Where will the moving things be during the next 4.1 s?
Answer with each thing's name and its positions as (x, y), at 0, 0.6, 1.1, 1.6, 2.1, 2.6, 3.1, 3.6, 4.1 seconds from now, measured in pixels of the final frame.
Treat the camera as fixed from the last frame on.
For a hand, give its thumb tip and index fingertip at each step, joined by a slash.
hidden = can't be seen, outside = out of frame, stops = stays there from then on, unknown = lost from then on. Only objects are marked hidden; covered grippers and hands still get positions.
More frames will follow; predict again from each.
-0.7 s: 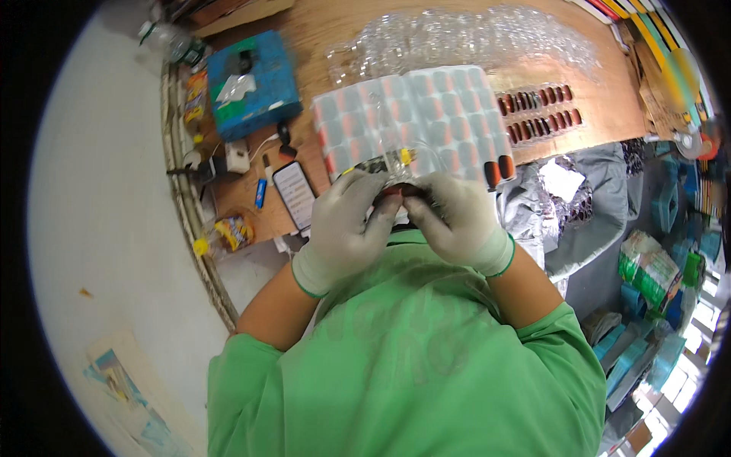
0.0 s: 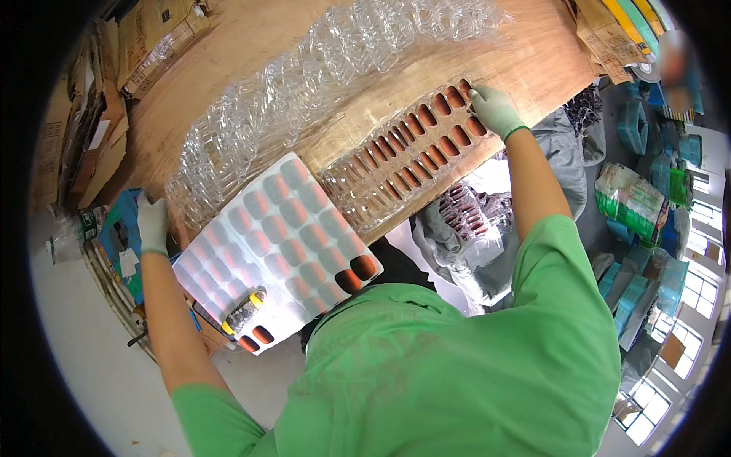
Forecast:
clear plastic glasses frame: hidden (114, 229) (236, 368) (282, 394) (246, 336) (270, 356) (265, 378) (276, 380) (294, 384)
red-brown tinted lens: (363, 267) (363, 267) (363, 267) (372, 263) (348, 262) (261, 405) (245, 418) (258, 419) (291, 415)
left hand: (156, 197)/(151, 191) (130, 236)/(133, 230) (247, 383)/(239, 370) (282, 412)/(277, 399) (259, 356)/(260, 339) (281, 371)/(278, 352) (270, 391)/(264, 378) (282, 393)/(275, 382) (246, 360)/(239, 345)
right hand: (472, 92)/(473, 94) (382, 246)/(392, 227) (380, 233)/(398, 207) (384, 231)/(386, 222) (373, 247)/(369, 237) (290, 355)/(281, 343) (271, 380)/(277, 371) (294, 390)/(288, 378) (324, 393)/(326, 382)

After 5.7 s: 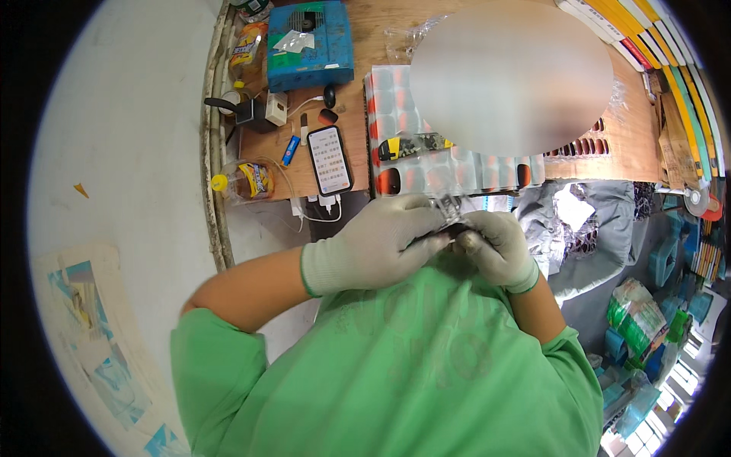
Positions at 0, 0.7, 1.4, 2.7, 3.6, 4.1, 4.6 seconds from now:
clear plastic glasses frame: (449, 221) (546, 143) (605, 148) (601, 131) stops
red-brown tinted lens: (450, 231) (475, 170) hidden hidden hidden hidden hidden
clear plastic glasses frame: hidden hidden (373, 42) (475, 171) (444, 189) (435, 198) (422, 205)
red-brown tinted lens: (523, 175) (523, 175) (523, 175) (488, 169) (446, 191) (446, 200) (425, 212)
left hand: (440, 241)/(447, 221) (477, 173)/(479, 151) (369, 44)/(369, 39) (450, 192)/(454, 172) (430, 208)/(432, 196) (425, 214)/(429, 200) (408, 237)/(416, 212)
right hand: (465, 233)/(453, 222) (500, 180)/(496, 170) (604, 128)/(604, 136) (489, 161)/(487, 152) (465, 193)/(455, 193) (451, 211)/(448, 203) (432, 224)/(439, 193)

